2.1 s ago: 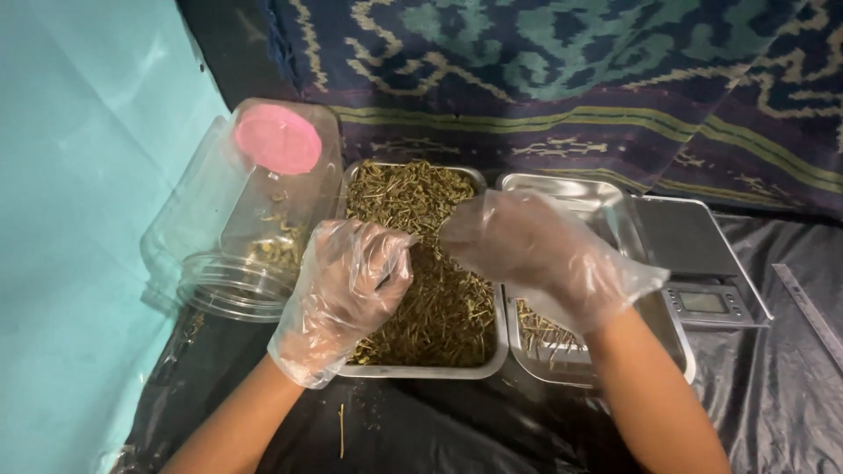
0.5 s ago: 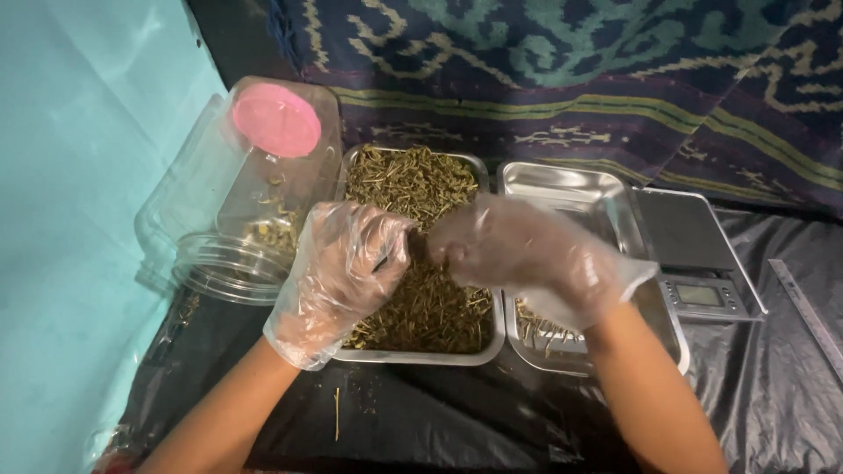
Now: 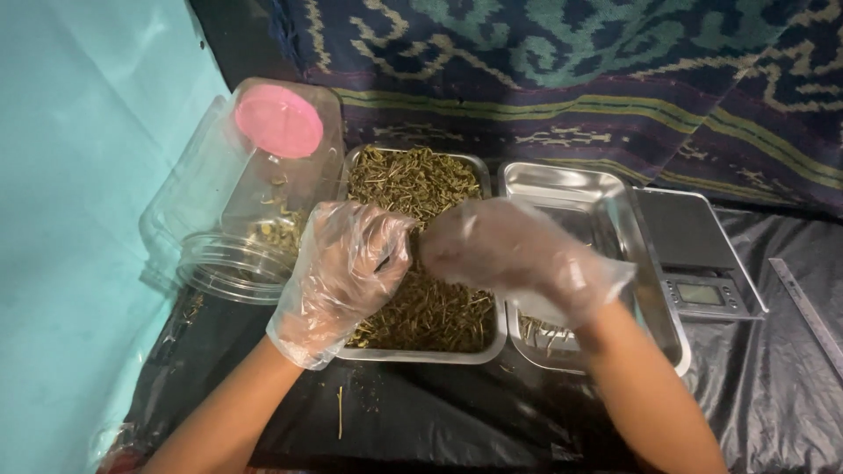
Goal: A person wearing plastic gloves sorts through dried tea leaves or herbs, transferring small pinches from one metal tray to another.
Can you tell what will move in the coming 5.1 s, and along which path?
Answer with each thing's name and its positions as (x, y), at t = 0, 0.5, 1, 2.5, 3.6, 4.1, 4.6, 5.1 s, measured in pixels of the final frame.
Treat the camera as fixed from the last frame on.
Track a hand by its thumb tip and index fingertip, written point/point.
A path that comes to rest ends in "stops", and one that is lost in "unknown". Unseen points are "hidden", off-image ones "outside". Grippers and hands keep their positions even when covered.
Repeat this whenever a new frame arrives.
left hand: (398, 236)/(402, 213) (382, 233)/(399, 240) (405, 233)/(400, 231) (415, 236)/(410, 228) (421, 237)/(406, 228) (415, 236)/(412, 222) (409, 235)/(408, 230) (374, 232)/(380, 240)
right hand: (444, 263)/(429, 274) (521, 227)/(504, 220) (462, 256)/(451, 246) (551, 230)/(536, 244) (467, 223)/(460, 226) (449, 255)/(440, 240) (452, 238)/(466, 249) (576, 292)/(443, 226)

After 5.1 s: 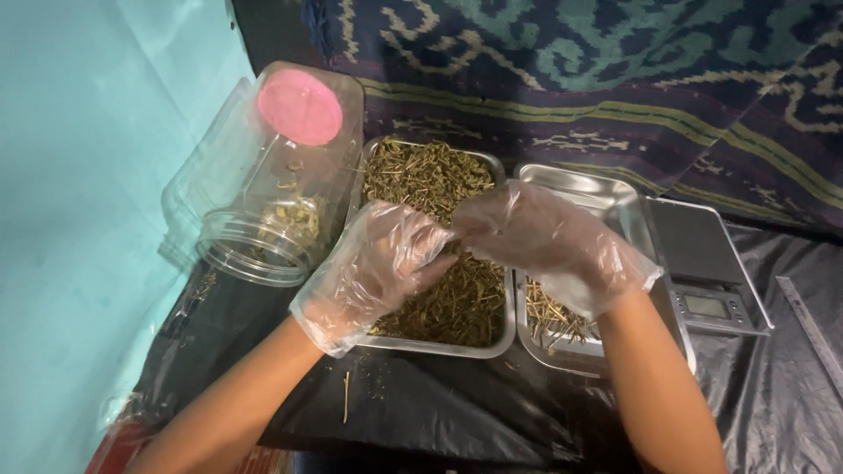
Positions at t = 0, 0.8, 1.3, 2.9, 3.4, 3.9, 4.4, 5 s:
dried herb stem: (454, 238) (452, 232) (457, 233) (454, 233) (455, 230) (453, 229) (455, 237) (402, 286)
left hand: (396, 216)/(401, 224) (364, 207)/(403, 186) (372, 231)/(400, 207) (394, 268)/(389, 237) (431, 270)/(407, 246) (448, 259)/(427, 251) (459, 255)/(437, 239) (377, 299)/(380, 289)
right hand: (608, 278)/(474, 209) (468, 240)/(443, 218) (464, 226)/(507, 245) (569, 249)/(504, 212) (456, 228)/(456, 230) (464, 239)/(444, 225) (459, 234)/(442, 232) (710, 264)/(578, 175)

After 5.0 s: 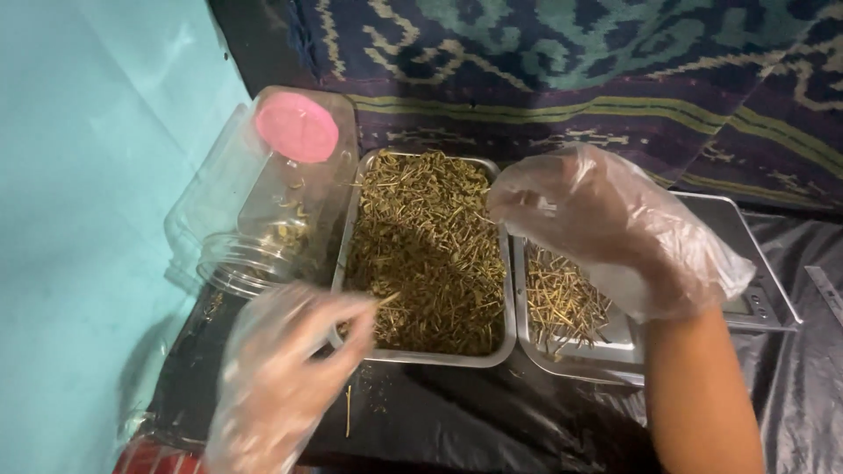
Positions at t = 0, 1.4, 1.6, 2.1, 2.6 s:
left hand: (363, 315)/(365, 304) (423, 233)/(410, 232) (415, 221)/(402, 231) (383, 215)/(394, 222) (375, 220)/(375, 195)
right hand: (671, 268)/(540, 182) (432, 273)/(444, 245) (371, 327)/(393, 290) (408, 267)/(424, 260) (356, 312)/(355, 288)

